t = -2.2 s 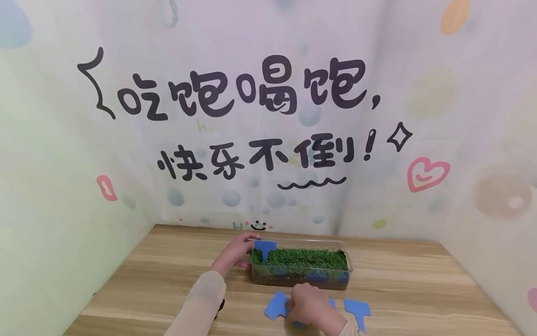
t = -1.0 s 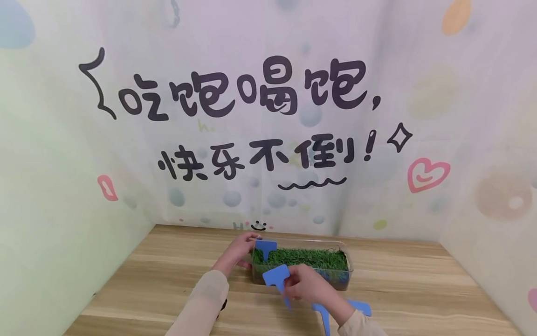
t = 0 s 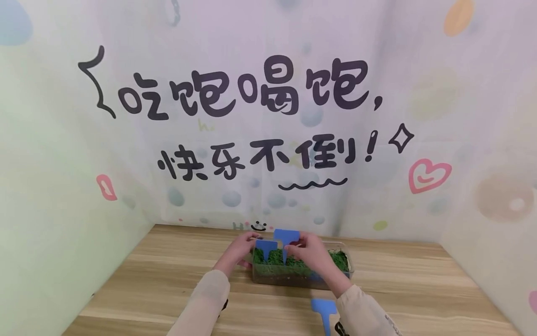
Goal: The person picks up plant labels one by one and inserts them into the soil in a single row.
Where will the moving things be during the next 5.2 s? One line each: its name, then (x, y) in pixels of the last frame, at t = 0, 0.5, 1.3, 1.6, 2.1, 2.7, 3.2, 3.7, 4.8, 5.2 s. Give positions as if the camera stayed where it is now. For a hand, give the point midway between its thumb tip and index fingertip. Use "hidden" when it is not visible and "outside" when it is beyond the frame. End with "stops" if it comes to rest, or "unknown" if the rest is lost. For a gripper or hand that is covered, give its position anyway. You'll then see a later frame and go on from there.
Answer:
right hand: (285, 247) (286, 246) (287, 249) (286, 249) (287, 246) (290, 254) (289, 256) (290, 254) (312, 255) (316, 262)

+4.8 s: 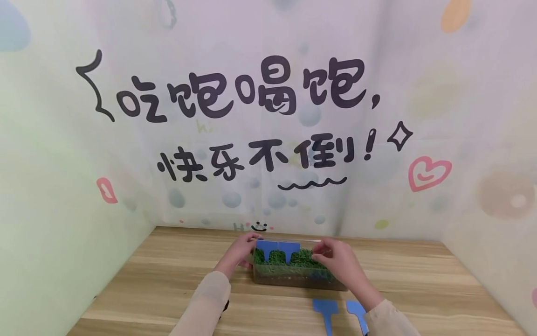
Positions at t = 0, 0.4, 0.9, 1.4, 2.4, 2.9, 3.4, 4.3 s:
blue T-shaped plant label: (326, 310) (326, 310) (326, 310) (326, 310) (326, 310) (326, 310) (318, 310) (315, 300)
right hand: (312, 254) (316, 261) (319, 271) (323, 282) (328, 305) (329, 317) (331, 315) (315, 308)

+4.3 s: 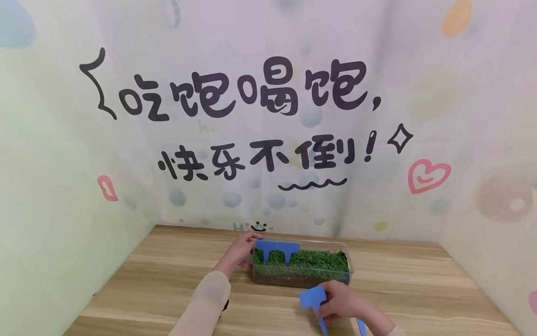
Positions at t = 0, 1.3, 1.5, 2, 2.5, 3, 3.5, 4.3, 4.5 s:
blue T-shaped plant label: (315, 301) (316, 248) (315, 243) (310, 245) (310, 251) stops
right hand: (314, 308) (314, 249) (313, 245) (309, 248) (311, 254) (311, 254) (318, 249) (342, 262) (346, 272)

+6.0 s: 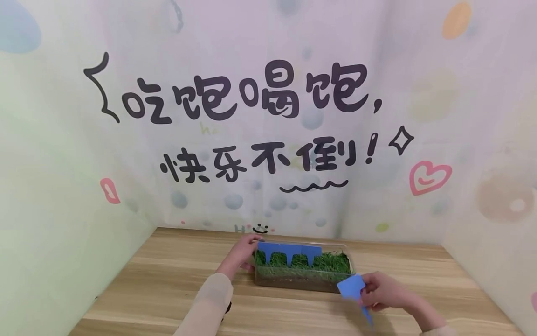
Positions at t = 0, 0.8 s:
blue T-shaped plant label: (346, 281) (336, 250)

